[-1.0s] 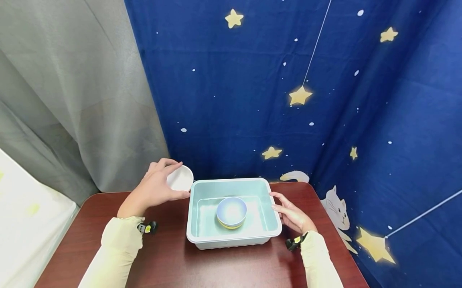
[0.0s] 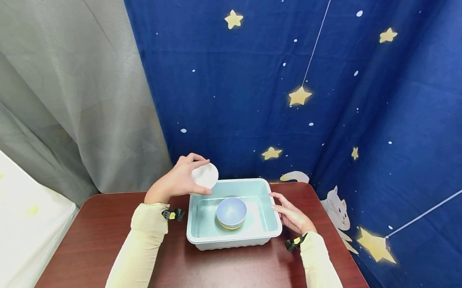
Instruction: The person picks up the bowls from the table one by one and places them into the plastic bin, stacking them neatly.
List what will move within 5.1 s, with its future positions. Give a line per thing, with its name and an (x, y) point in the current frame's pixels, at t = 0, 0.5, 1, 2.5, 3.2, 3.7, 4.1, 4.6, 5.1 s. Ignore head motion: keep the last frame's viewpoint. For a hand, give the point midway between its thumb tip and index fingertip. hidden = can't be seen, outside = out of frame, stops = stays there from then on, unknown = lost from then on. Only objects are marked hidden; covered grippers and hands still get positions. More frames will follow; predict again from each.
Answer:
small white bowl: (205, 176) (218, 175) (231, 182) (236, 200) (237, 205) (236, 209) stops
left hand: (207, 176) (220, 177) (233, 183) (239, 202) (239, 207) (238, 212) stops

